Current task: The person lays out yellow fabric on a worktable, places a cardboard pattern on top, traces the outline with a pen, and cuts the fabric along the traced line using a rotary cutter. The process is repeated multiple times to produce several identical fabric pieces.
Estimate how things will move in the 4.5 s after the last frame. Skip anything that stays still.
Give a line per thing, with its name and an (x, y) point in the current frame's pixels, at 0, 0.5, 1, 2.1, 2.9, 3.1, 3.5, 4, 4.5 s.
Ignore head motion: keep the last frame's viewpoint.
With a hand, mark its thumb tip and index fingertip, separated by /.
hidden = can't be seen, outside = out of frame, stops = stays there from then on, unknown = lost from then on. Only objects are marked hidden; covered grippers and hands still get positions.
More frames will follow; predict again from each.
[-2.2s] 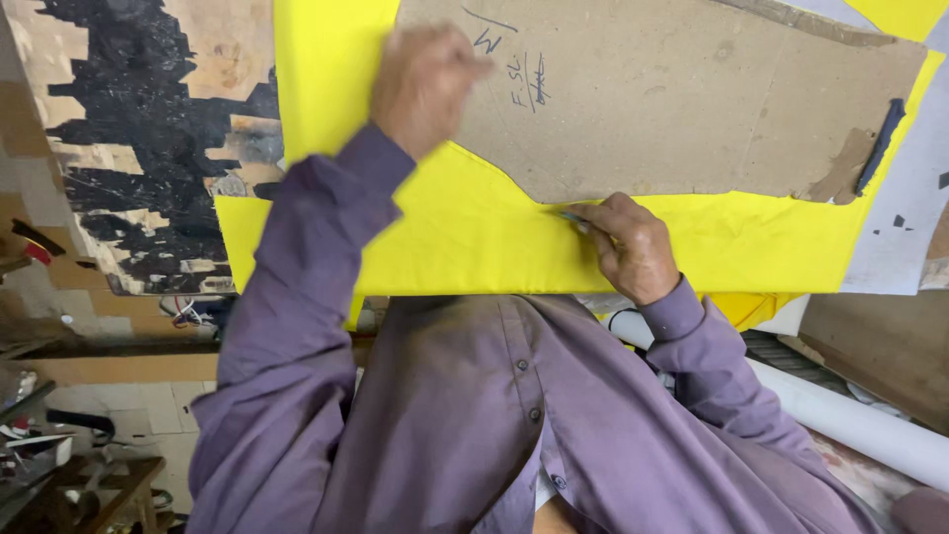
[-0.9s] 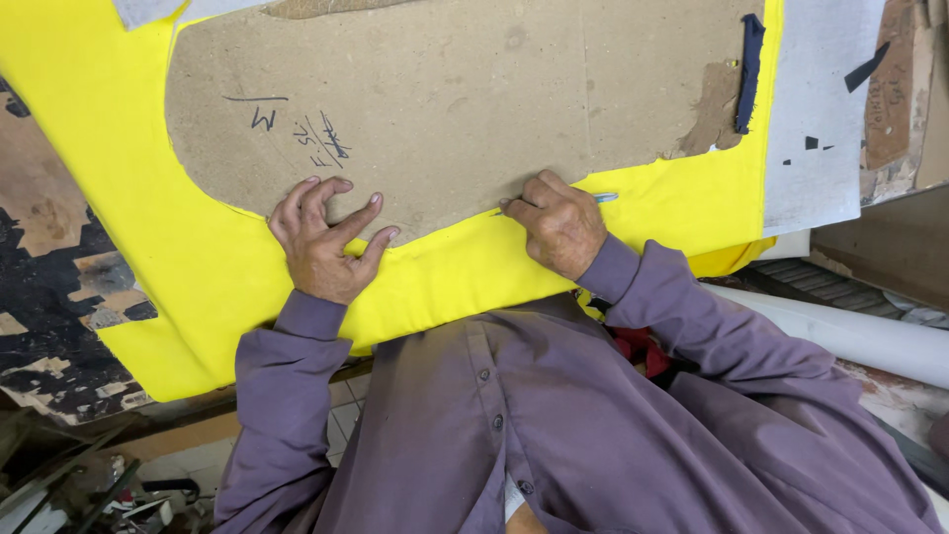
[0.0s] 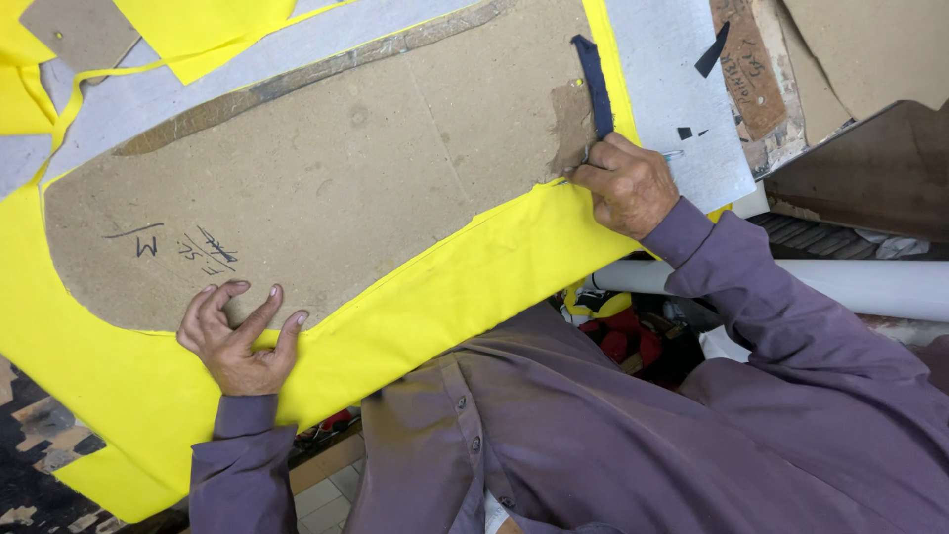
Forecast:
blue utility knife: (626, 165) (702, 136) (622, 60) (632, 121) (700, 36) stops
rounded cardboard pattern with dark tape: (334, 171) (334, 171) (334, 171) (334, 171) (334, 171) (329, 170) (347, 159) outside outside
large yellow fabric sheet: (148, 393) (148, 393) (148, 393) (148, 393) (129, 411) (144, 396) outside stops
yellow fabric sleeve piece: (208, 27) (208, 27) (208, 27) (208, 27) (208, 27) (208, 27) (208, 27) (208, 27) outside
left hand: (301, 320)/(281, 298) (304, 307)/(282, 286) (552, 79)/(557, 23) (532, 64)/outside (283, 302)/(208, 287) (293, 303)/(212, 285) (307, 303)/(214, 284) (271, 298)/(172, 292) outside
right hand: (603, 186)/(575, 174) (712, 145)/(705, 132) (613, 77)/(622, 37) (647, 150)/(627, 129) (530, 205)/(558, 169) (545, 179)/(552, 158) (519, 163)/(521, 178) (696, 96)/(748, 53) outside

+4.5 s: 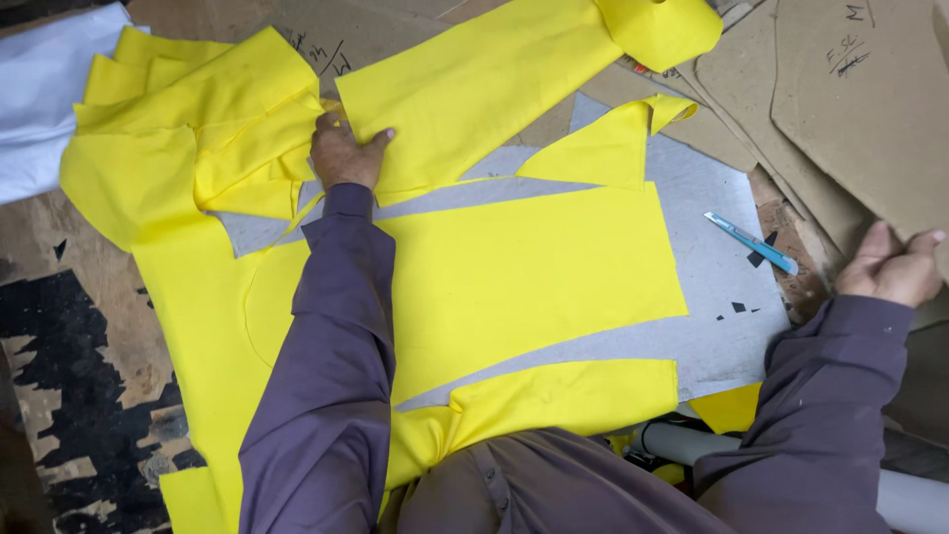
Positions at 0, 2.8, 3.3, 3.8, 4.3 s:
rounded cardboard pattern with dark tape: (872, 111) hidden hidden (837, 172) (837, 172)
yellow fabric sleeve piece: (482, 89) (458, 371) (441, 380) (478, 374) (479, 371)
left hand: (387, 132)/(335, 108) (325, 371)/(329, 360) (336, 411)/(339, 405) (330, 406)/(337, 402) (329, 399)/(337, 394)
right hand: outside/(924, 206) (484, 219)/(474, 210) (428, 185)/(423, 160) (579, 213)/(539, 208) (564, 210)/(550, 178)

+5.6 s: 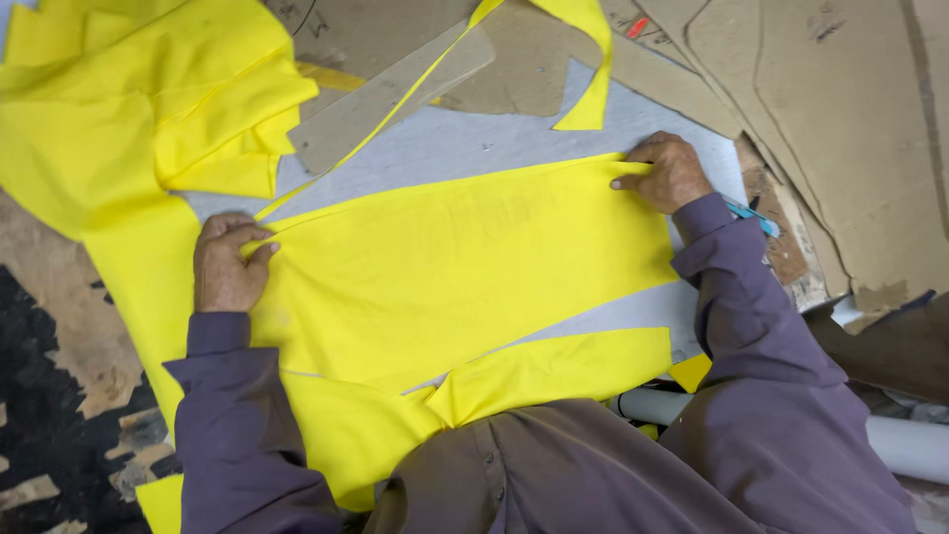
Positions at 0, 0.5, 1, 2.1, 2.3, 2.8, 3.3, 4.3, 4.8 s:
large yellow fabric sheet: (148, 282) (148, 282) (148, 282) (148, 282) (148, 282) (148, 282) (148, 282) (311, 453) (318, 495)
yellow fabric sleeve piece: hidden hidden (459, 270) (465, 254) (412, 279) (306, 206) hidden hidden (131, 102)
yellow fabric sleeve piece: (460, 267) (468, 264) (459, 270) (467, 252) (414, 278) (309, 205) hidden hidden (131, 102)
left hand: (273, 243)/(265, 232) (296, 261)/(271, 233) (270, 292)/(255, 266) (321, 248)/(349, 248) (316, 249)/(346, 242) (250, 177)/(245, 165) (157, 202)/(108, 162) (167, 391)/(161, 392) outside/(16, 476)
right hand: (613, 185)/(621, 160) (628, 187)/(649, 159) (636, 229)/(645, 213) (535, 247)/(559, 191) (469, 276)/(477, 231) (493, 237)/(513, 240) (497, 241)/(512, 239) (653, 330)/(663, 329) (723, 324)/(722, 329)

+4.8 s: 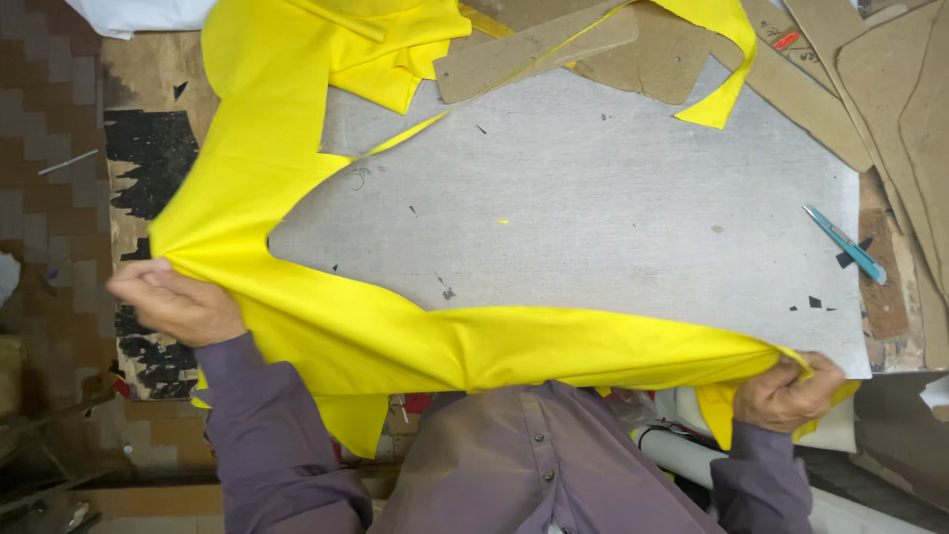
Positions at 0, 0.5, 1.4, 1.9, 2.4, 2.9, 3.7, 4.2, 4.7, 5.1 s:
cardboard pattern with yellow tape: (645, 56) (645, 56) (645, 56) (645, 56) (645, 56) (645, 56) hidden hidden hidden (621, 198)
large yellow fabric sheet: (400, 341) (481, 252) (461, 258) (472, 271) (463, 269) stops
yellow fabric scrap with thin tail: (727, 52) (727, 52) (727, 52) (727, 52) (727, 52) (727, 52) (684, 73) (665, 83) stops
left hand: (143, 266)/(157, 269) (101, 6)/outside (238, 298)/(231, 295) (245, 306)/(230, 307) (243, 316)/(216, 310) (398, 289)/(357, 261) (448, 281)/(394, 239) (449, 281)/(396, 239) (450, 286)/(397, 242) (378, 304)/(385, 251)
right hand: (800, 359)/(797, 365) (807, 139)/(814, 133) (683, 374)/(671, 369) (749, 376)/(739, 396) (593, 362)/(616, 314) (625, 155)/(675, 94) unknown

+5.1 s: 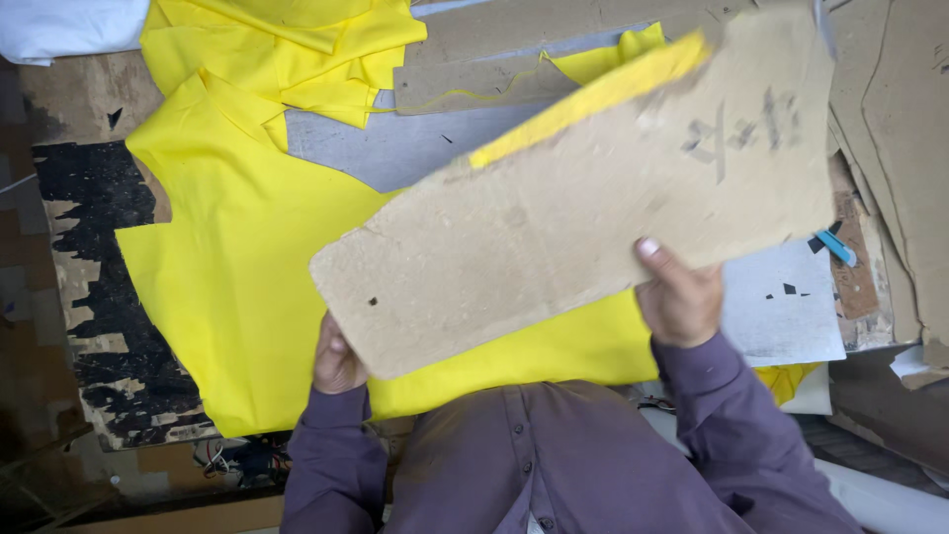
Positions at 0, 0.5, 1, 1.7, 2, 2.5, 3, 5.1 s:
cardboard pattern with yellow tape: (593, 208) (538, 302) (480, 289) (481, 270) (483, 271) (502, 267) (502, 260) (495, 263)
left hand: (353, 333)/(356, 274) (368, 340)/(341, 311) (294, 314)/(266, 293) (303, 303)/(285, 290) (302, 304)/(287, 291) (308, 296)/(292, 286) (336, 322)/(308, 292) (394, 325)/(330, 287)
right hand: (648, 252)/(671, 197) (573, 347)/(562, 338) (656, 290)/(655, 261) (687, 206)/(698, 187) (692, 201)/(696, 195) (695, 201)/(694, 193) (702, 200)/(690, 183) unknown

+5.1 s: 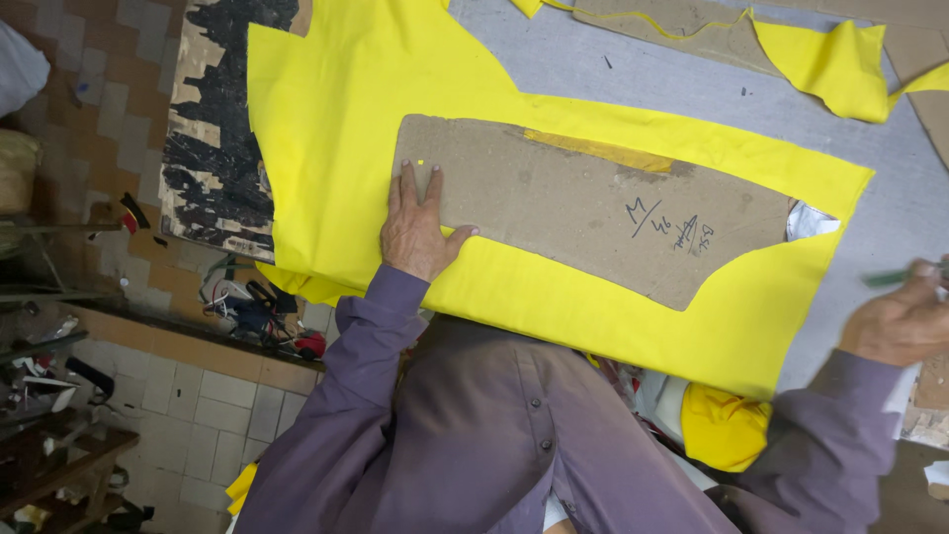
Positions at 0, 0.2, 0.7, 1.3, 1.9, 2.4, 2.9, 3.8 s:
blue utility knife: hidden (681, 243) (400, 143) (399, 120) (425, 21) (433, 104) (601, 144) (864, 250)
left hand: (473, 231)/(430, 167) (476, 233)/(442, 168) (488, 236)/(457, 191) (485, 236)/(450, 182) (470, 224)/(449, 163) (499, 210)/(420, 136) (514, 205)/(419, 132) (506, 208)/(448, 125)

